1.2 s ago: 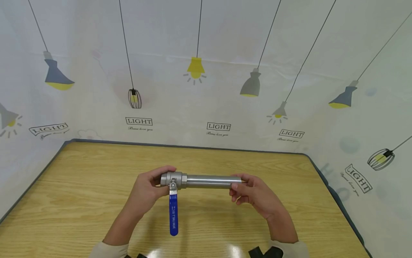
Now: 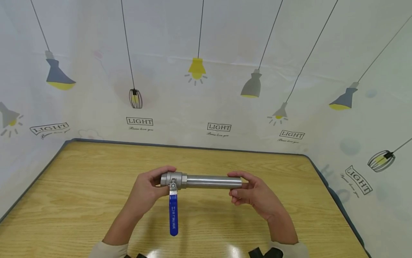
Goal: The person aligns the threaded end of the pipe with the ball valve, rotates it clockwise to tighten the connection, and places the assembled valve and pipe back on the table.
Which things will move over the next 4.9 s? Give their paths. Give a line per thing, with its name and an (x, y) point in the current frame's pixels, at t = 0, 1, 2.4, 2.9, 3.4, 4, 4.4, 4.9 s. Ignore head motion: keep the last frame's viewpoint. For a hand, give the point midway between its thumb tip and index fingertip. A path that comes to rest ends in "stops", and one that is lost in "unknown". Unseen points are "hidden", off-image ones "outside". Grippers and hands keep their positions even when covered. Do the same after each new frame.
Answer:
left hand: (177, 177) (178, 177) (177, 177) (177, 176) (178, 177) (176, 175) (178, 180) (175, 187)

